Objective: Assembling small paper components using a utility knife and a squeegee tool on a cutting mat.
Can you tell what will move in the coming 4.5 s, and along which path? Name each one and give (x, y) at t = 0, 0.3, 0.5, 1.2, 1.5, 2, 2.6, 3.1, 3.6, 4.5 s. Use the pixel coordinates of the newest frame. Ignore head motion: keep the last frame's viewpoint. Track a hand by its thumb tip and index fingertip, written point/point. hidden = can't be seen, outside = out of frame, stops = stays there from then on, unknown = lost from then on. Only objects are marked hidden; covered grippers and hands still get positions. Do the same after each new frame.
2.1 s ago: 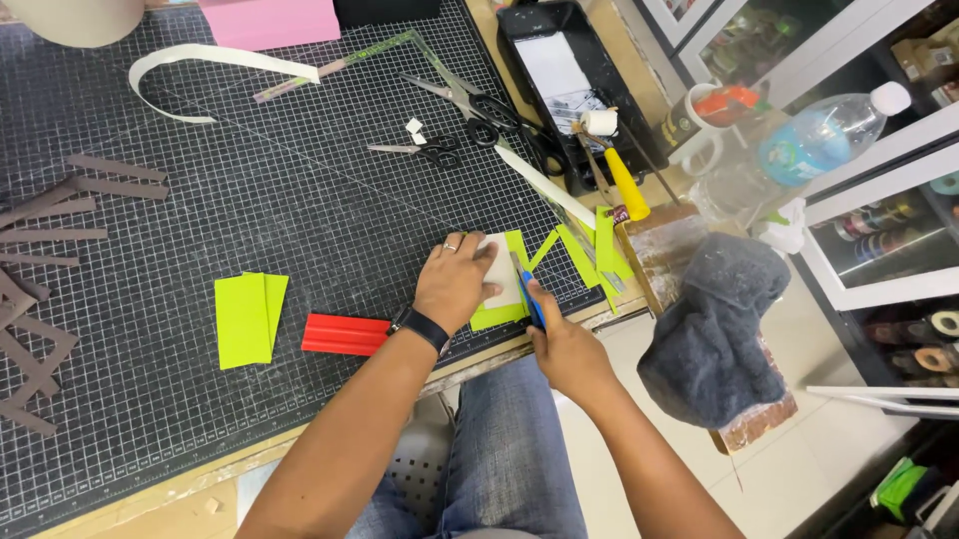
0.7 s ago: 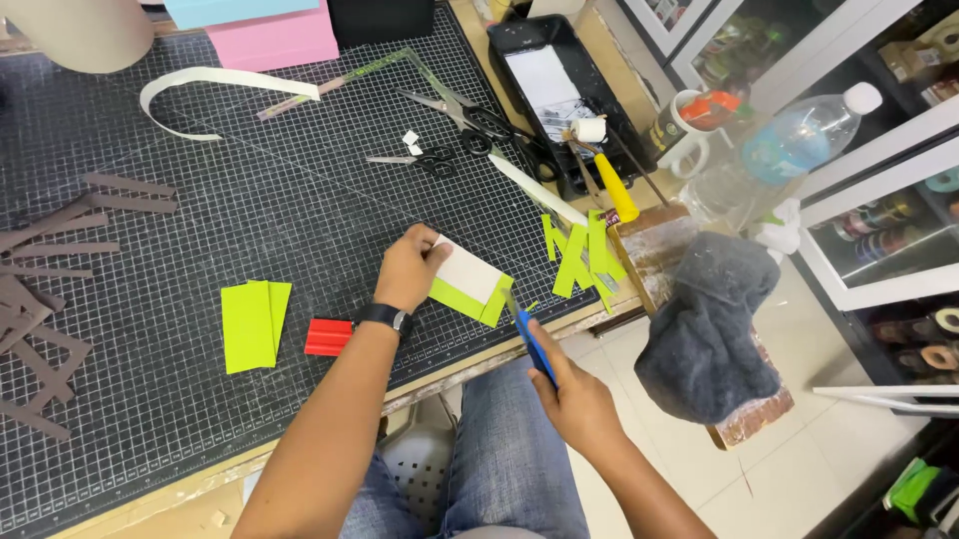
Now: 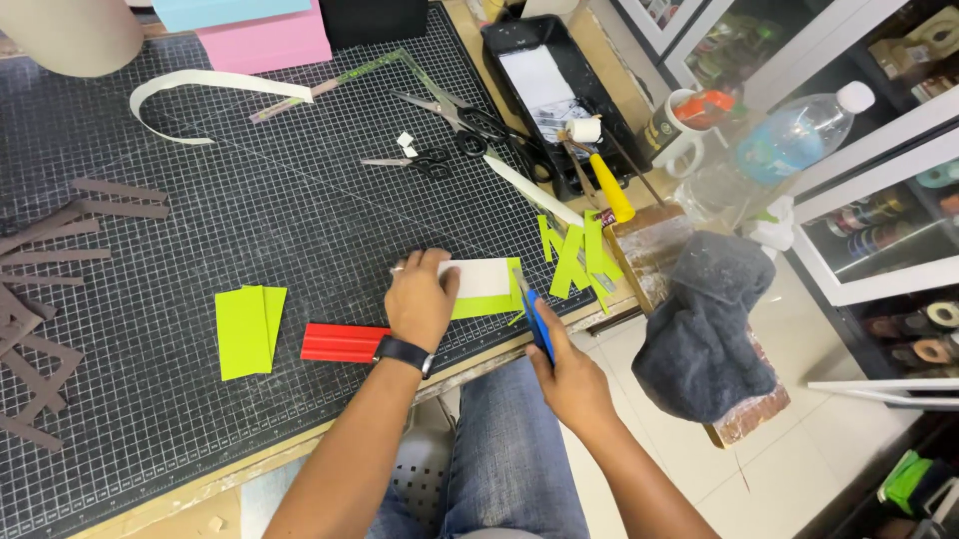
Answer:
blue utility knife: (536, 320) (530, 308) (527, 305) (522, 300) (529, 310) (547, 327) (544, 330) (556, 326) (514, 293) (508, 294)
green card with white back: (477, 284) (479, 285) (487, 285) (486, 287) (487, 289) (471, 300) (487, 304) (495, 281) (484, 282) (481, 283)
left hand: (455, 273)/(447, 259) (483, 288)/(486, 269) (494, 293)/(496, 272) (500, 293)/(499, 272) (497, 297)/(495, 273) (484, 300)/(453, 240) (467, 273)/(470, 263) (475, 256)/(476, 246) (476, 268)/(477, 244) (488, 298)/(470, 259)
right hand: (530, 352)/(537, 302) (524, 336)/(531, 287) (523, 333)/(529, 286) (521, 334)/(522, 288) (529, 345)/(529, 296) (542, 360)/(548, 306) (538, 361)/(539, 306) (548, 356)/(557, 302) (513, 323)/(518, 275) (512, 329)/(505, 282)

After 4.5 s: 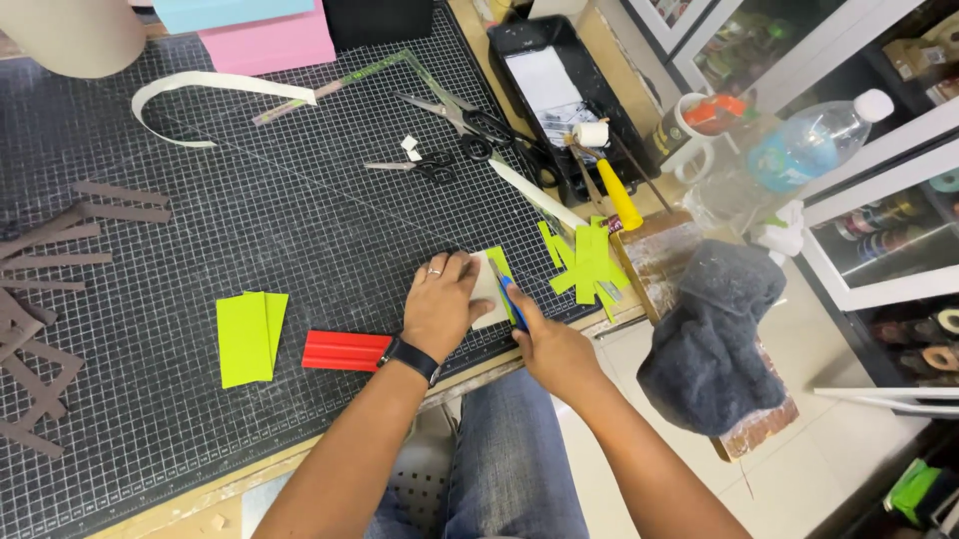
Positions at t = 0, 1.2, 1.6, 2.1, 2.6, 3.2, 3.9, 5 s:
blue utility knife: (512, 301) (593, 303) (544, 297) (490, 251) (477, 239) stops
red squeegee: (346, 350) (346, 350) (346, 350) (346, 350) (346, 350) (365, 339) (336, 395) (356, 450)
green card with white back: (485, 289) (484, 286) (481, 294) (431, 309) (421, 356) (271, 387) (283, 402) (271, 393)
left hand: (492, 304)/(475, 264) (477, 281)/(470, 245) (481, 297)/(466, 238) (424, 328)/(427, 325) (409, 399)/(369, 332) (251, 374)/(264, 368) (260, 380)/(290, 367) (248, 368)/(277, 350)
right hand: (517, 336)/(510, 289) (583, 331)/(591, 283) (536, 309)/(538, 310) (486, 287)/(517, 225) (443, 349)/(437, 355) (371, 356)/(371, 326) (357, 392)/(350, 373) (382, 442)/(366, 427)

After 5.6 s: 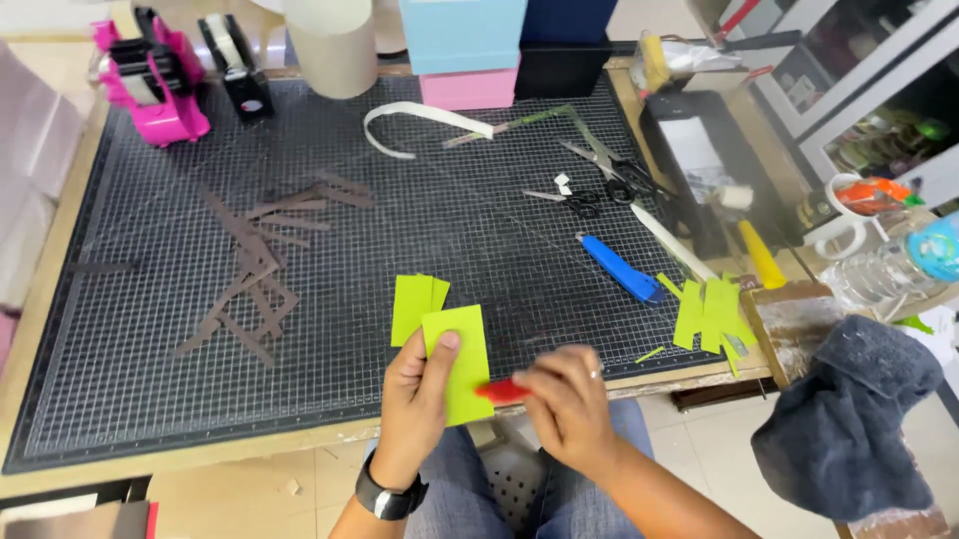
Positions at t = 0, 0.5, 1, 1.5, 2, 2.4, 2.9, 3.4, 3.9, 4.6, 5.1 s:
red squeegee: (505, 391) (511, 396) (540, 338) (532, 365) (570, 312) (564, 310) (552, 357) (538, 372) (540, 365) (564, 349) (554, 377)
green card with white back: (458, 365) (465, 368) (493, 382) (486, 372) (490, 383) (494, 391) (497, 415) (498, 431) (499, 430) (490, 419) (492, 426)
left hand: (450, 339)/(471, 333) (462, 343)/(477, 350) (490, 355)/(512, 345) (484, 344)/(500, 337) (490, 357)/(507, 334) (494, 368)/(512, 357) (507, 386)/(515, 399) (517, 402)/(517, 416) (516, 400)/(523, 412) (503, 390)/(511, 402) (511, 398)/(506, 415)
right hand: (531, 390)/(519, 374) (542, 391)/(524, 380) (557, 345)/(550, 327) (553, 365)/(545, 349) (572, 325)/(570, 301) (560, 320)/(559, 281) (559, 354)/(548, 338) (548, 364)/(533, 358) (549, 359)/(535, 349) (565, 350)/(557, 337) (562, 367)/(550, 362)

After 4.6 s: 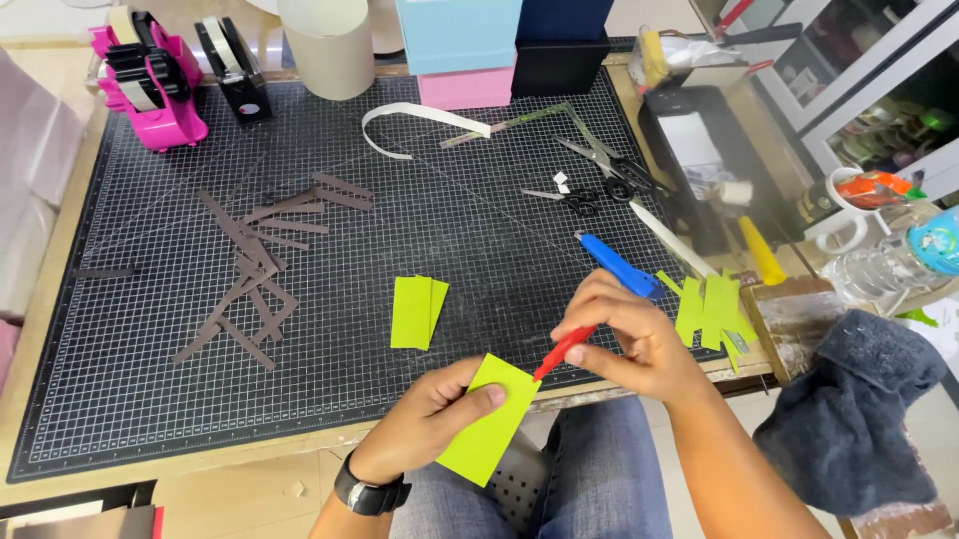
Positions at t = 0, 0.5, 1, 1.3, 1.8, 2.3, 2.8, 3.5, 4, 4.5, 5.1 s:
red squeegee: (562, 350) (552, 378) (578, 430) (574, 399) (549, 366) (526, 328) (518, 379) (511, 400) (508, 331) (549, 286) (555, 316)
green card with white back: (489, 419) (491, 426) (498, 428) (491, 367) (459, 344) (489, 365) (466, 349) (461, 346) (470, 368) (485, 380) (492, 388)
left hand: (502, 391)/(510, 402) (510, 398)/(505, 415) (520, 411)/(486, 424) (417, 333)/(464, 347) (472, 346)/(479, 316) (487, 354)/(506, 344) (463, 336)/(478, 324) (460, 332)/(473, 331) (471, 352)/(484, 335) (487, 366)/(506, 344) (498, 371)/(514, 356)
right hand: (564, 351)/(555, 338) (560, 368)/(548, 363) (523, 382)/(513, 376) (544, 338)/(537, 345) (544, 371)/(547, 322) (540, 327)/(536, 313) (532, 377)/(527, 361) (531, 397)/(519, 382) (522, 333)/(518, 319) (549, 293)/(547, 279) (558, 325)/(559, 306)

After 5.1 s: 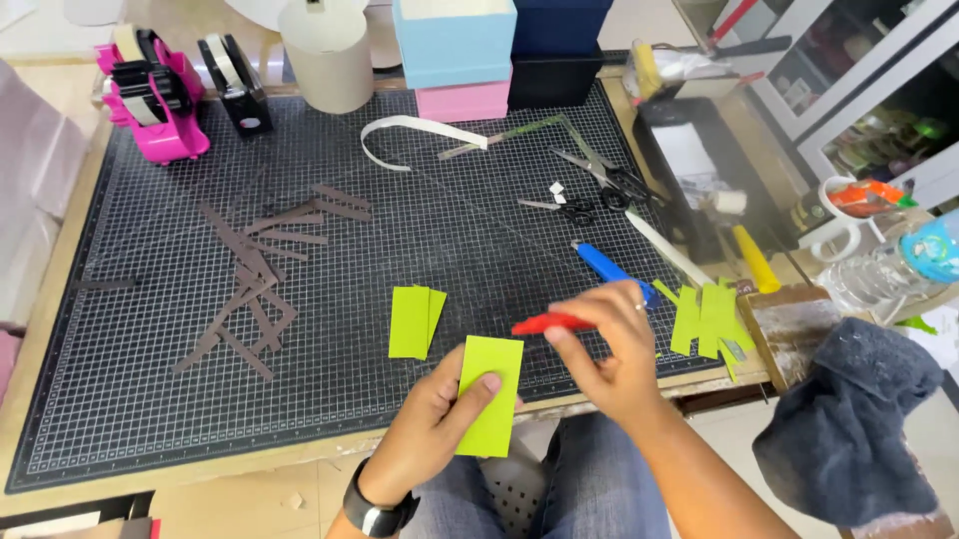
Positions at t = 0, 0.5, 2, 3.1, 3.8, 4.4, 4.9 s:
red squeegee: (550, 323) (567, 348) (511, 359) (526, 309) (521, 320) (498, 379) (537, 332)
green card with white back: (489, 395) (490, 409) (430, 352) (433, 359) (430, 359) (419, 351) (438, 360)
left hand: (494, 378)/(511, 363) (500, 394)/(512, 396) (441, 342)/(451, 313) (444, 349)/(462, 322) (445, 349)/(462, 325) (432, 338)/(451, 312) (453, 353)/(468, 328)
right hand: (552, 332)/(553, 313) (562, 314)/(537, 333) (520, 363)/(521, 347) (528, 315)/(534, 306) (528, 327)/(533, 312) (511, 382)/(514, 365) (537, 339)/(543, 322)

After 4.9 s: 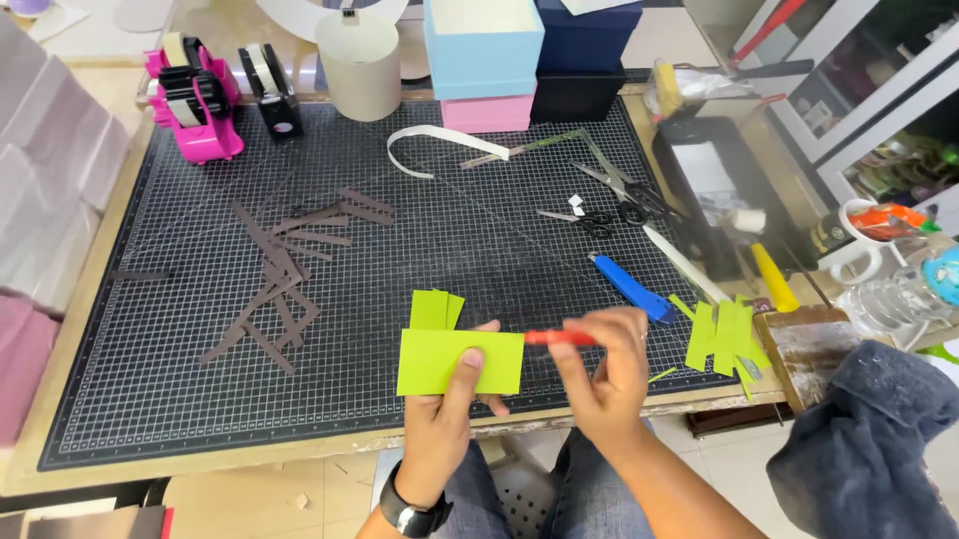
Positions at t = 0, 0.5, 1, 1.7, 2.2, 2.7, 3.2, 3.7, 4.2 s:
red squeegee: (559, 338) (543, 341) (520, 356) (579, 323) stops
green card with white back: (460, 362) (496, 394) (511, 424) (477, 403) (431, 329) (483, 350) (483, 355) (481, 350) (475, 349)
stack of green cards: (435, 313) (435, 313) (435, 313) (435, 313) (434, 318) (484, 346) (480, 354) (473, 353) (436, 354)
left hand: (476, 356)/(490, 333) (515, 397)/(523, 367) (529, 430)/(545, 402) (489, 417)/(494, 389) (460, 335)/(405, 299) (477, 376)/(486, 305) (469, 371)/(438, 311) (464, 363)/(458, 315) (451, 365)/(437, 311)
right hand: (559, 345)/(565, 330) (565, 349)/(559, 328) (544, 356)/(532, 343) (580, 329)/(585, 299) (572, 340)/(587, 303) (520, 366)/(533, 323) (504, 355)/(507, 312) (499, 355)/(489, 323) (488, 366)/(491, 321)

